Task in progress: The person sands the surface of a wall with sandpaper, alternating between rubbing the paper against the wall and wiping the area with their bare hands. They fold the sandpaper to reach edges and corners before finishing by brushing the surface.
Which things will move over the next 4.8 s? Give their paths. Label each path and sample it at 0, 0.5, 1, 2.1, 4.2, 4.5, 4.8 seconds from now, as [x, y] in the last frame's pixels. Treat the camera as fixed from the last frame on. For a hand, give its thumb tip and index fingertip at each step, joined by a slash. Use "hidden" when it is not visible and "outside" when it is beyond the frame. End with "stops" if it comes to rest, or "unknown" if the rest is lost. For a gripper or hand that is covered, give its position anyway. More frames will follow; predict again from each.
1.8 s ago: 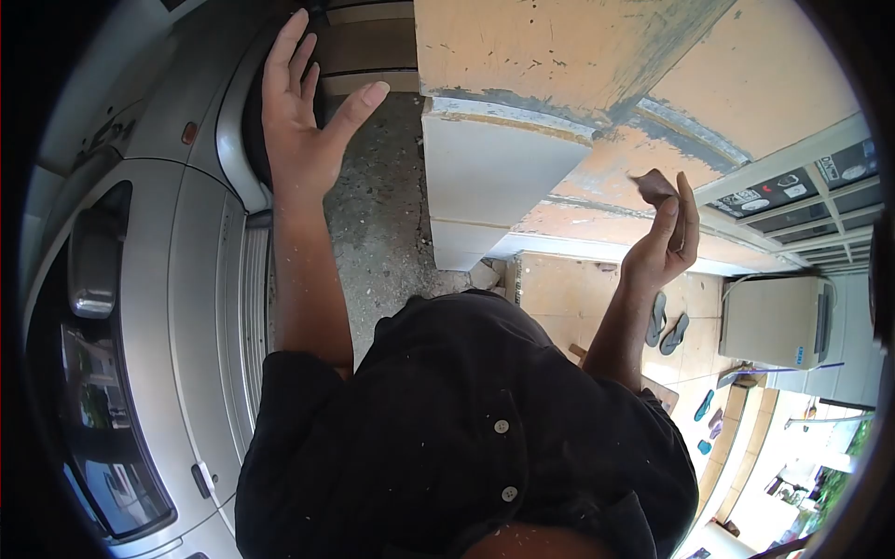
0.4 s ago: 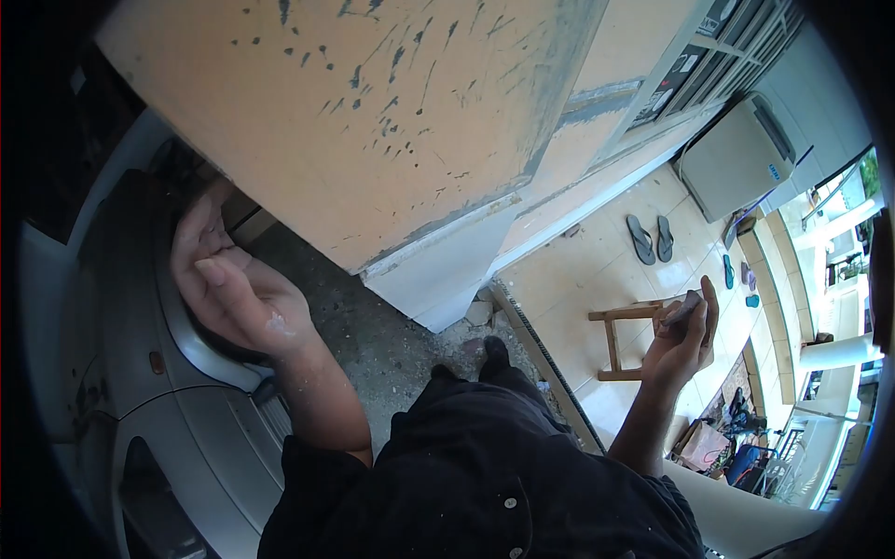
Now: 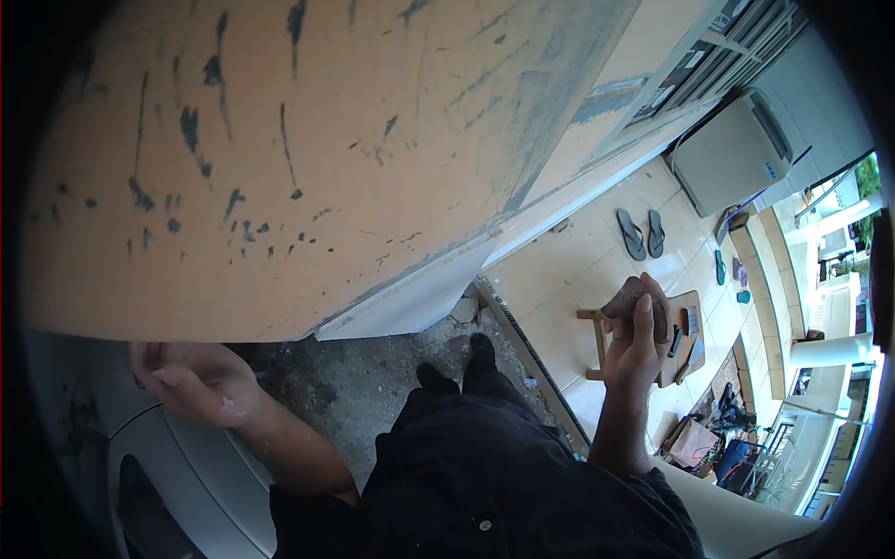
folded brown sandpaper: [632, 305] [431, 185] [444, 143] [457, 216] hidden hidden [488, 124]
left hand: [150, 382]/[132, 310] [176, 430]/[42, 241] [182, 365]/[107, 191] unknown
right hand: [648, 299]/[641, 275] [412, 233]/[419, 157] [428, 230]/[414, 166] [431, 254]/[428, 192] unknown

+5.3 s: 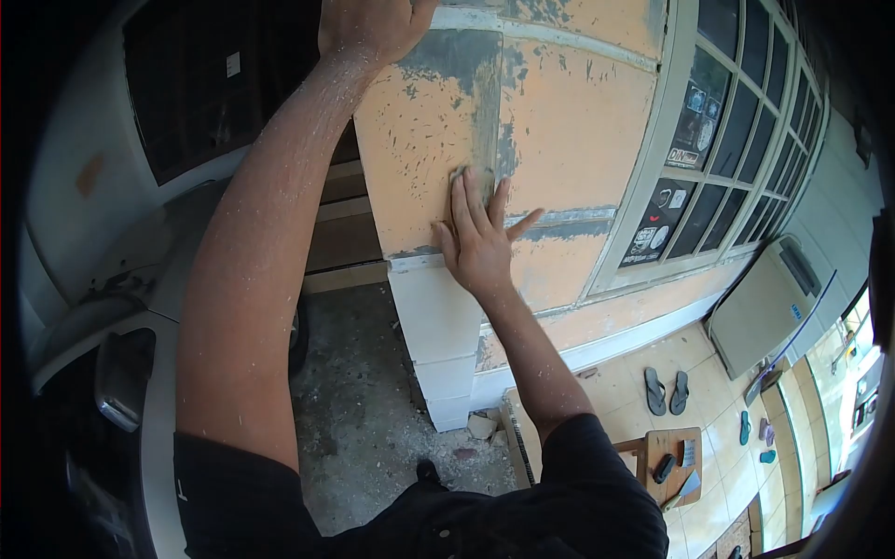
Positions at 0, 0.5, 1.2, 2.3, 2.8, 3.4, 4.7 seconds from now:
folded brown sandpaper: [474, 187] [457, 185] [492, 110] [504, 52] [503, 73] [467, 67] [488, 40]
right hand: [440, 224]/[459, 184] [443, 221]/[451, 181] [469, 139]/[480, 100] [484, 78]/[508, 37] [490, 100]/[498, 61] [460, 82]/[475, 43] [487, 63]/[503, 37]

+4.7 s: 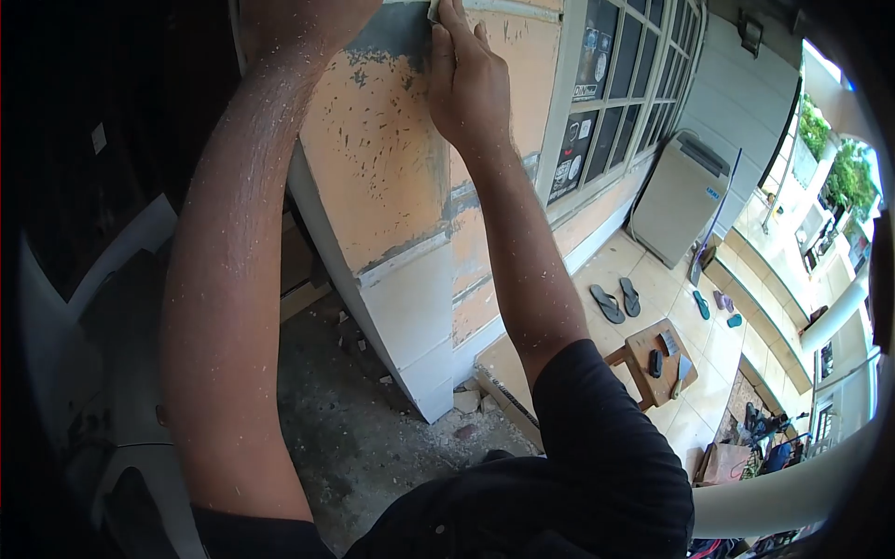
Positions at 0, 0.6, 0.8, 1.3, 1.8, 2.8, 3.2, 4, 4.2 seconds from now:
folded brown sandpaper: [438, 11] [478, 170] [471, 170] [457, 104] [453, 47] [445, 45] [447, 44] hidden hidden
right hand: [444, 35]/[450, 7] [510, 178]/[485, 150] [492, 174]/[483, 143] [460, 128]/[456, 90] [426, 70]/[457, 30] [426, 61]/[450, 27] [431, 51]/[455, 17] [431, 47]/[449, 12] [435, 41]/[451, 11]

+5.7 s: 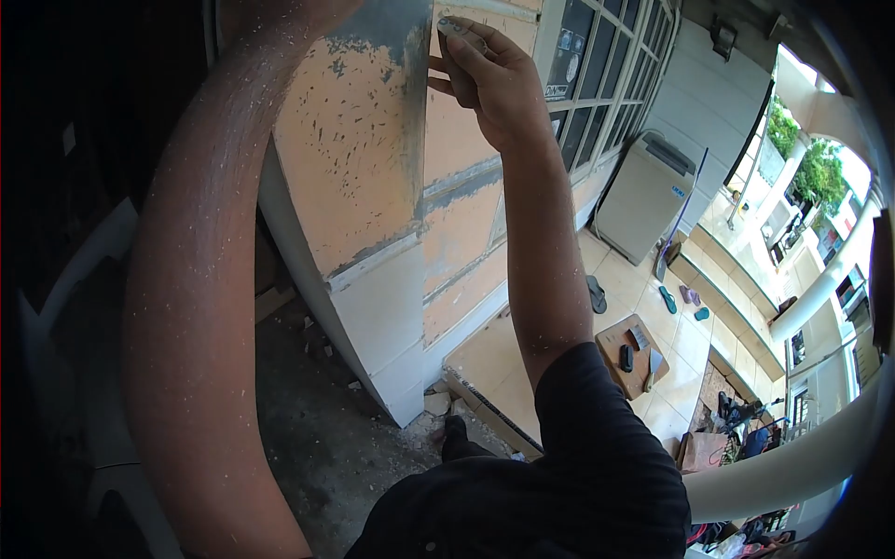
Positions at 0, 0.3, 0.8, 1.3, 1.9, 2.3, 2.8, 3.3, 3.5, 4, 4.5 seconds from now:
folded brown sandpaper: [459, 66] [517, 92] [493, 99] [495, 88] [463, 17] [443, 23] [441, 15] [442, 20] [492, 42] [462, 16] [460, 15]
right hand: [453, 39]/[450, 23] [528, 75]/[506, 53] [508, 73]/[472, 51] [532, 60]/[495, 62] [453, 30]/[454, 14] [427, 28]/[438, 9] [423, 29]/[437, 1] [454, 43]/[456, 13] [497, 63]/[486, 35] [453, 36]/[444, 10] [445, 30]/[433, 7]

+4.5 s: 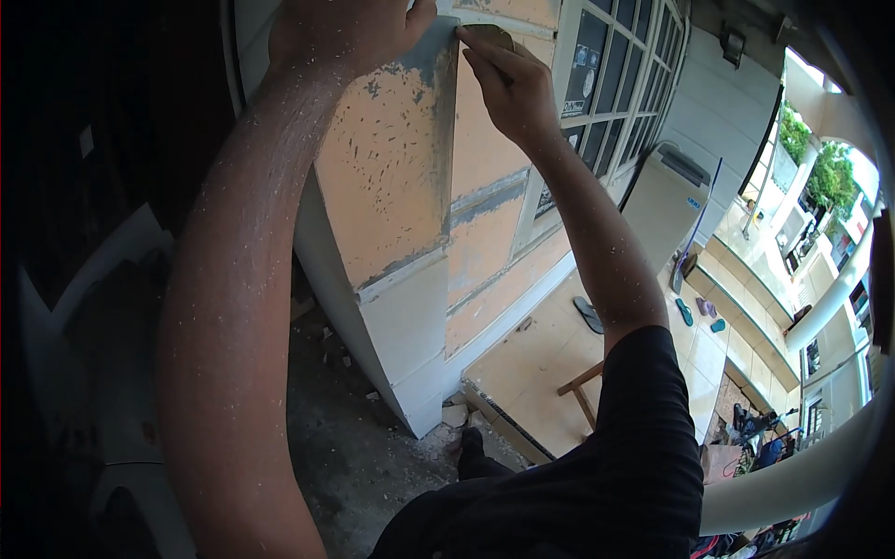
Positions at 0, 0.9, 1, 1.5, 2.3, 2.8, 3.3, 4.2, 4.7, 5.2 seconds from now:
folded brown sandpaper: [485, 39] [493, 55] [488, 57] [481, 49] [481, 42] [481, 38] [482, 38] [520, 101] [488, 48] [485, 46]
right hand: [471, 54]/[460, 31] [468, 58]/[471, 35] [462, 58]/[466, 35] [462, 56]/[462, 37] [463, 65]/[462, 49] [459, 59]/[456, 43] [474, 54]/[458, 44] [503, 98]/[488, 79] [464, 52]/[461, 34] [460, 59]/[458, 36]

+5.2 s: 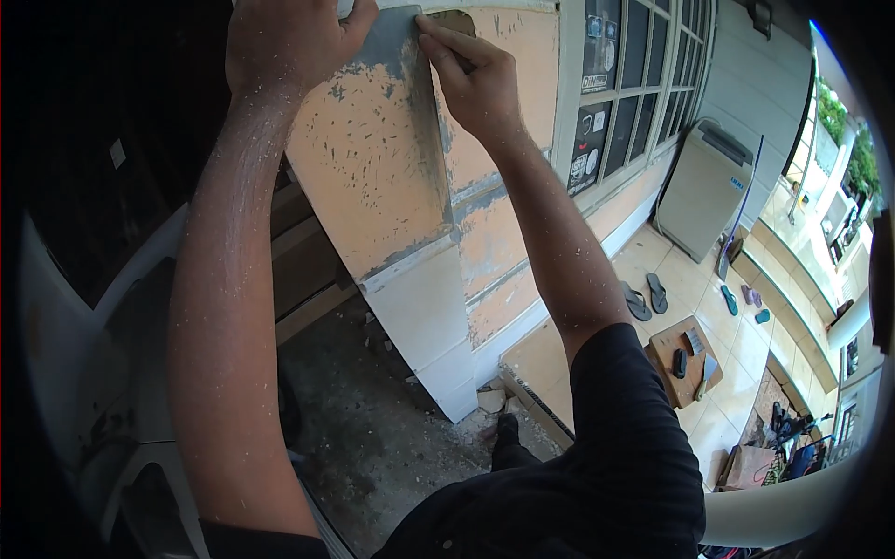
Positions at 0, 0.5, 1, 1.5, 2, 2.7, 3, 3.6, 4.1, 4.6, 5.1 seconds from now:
folded brown sandpaper: [452, 28] [452, 18] [453, 21] [451, 19] [473, 27] [503, 180] [535, 181] [547, 186] [549, 180] [528, 195] [501, 176]
left hand: outside outside outside outside outside [400, 17]/outside [413, 16]/outside [459, 123]/[415, 50] [457, 133]/[417, 58] [427, 138]/[386, 57] [390, 109]/[379, 39]
right hand: [427, 46]/[422, 23] [429, 41]/[422, 18] [418, 39]/[413, 21] [430, 31]/[421, 11] [454, 43]/[444, 20] [503, 188]/[491, 164] [532, 191]/[523, 169] [543, 203]/[541, 194] [554, 184]/[548, 177] [539, 188]/[541, 186] [514, 170]/[495, 150]

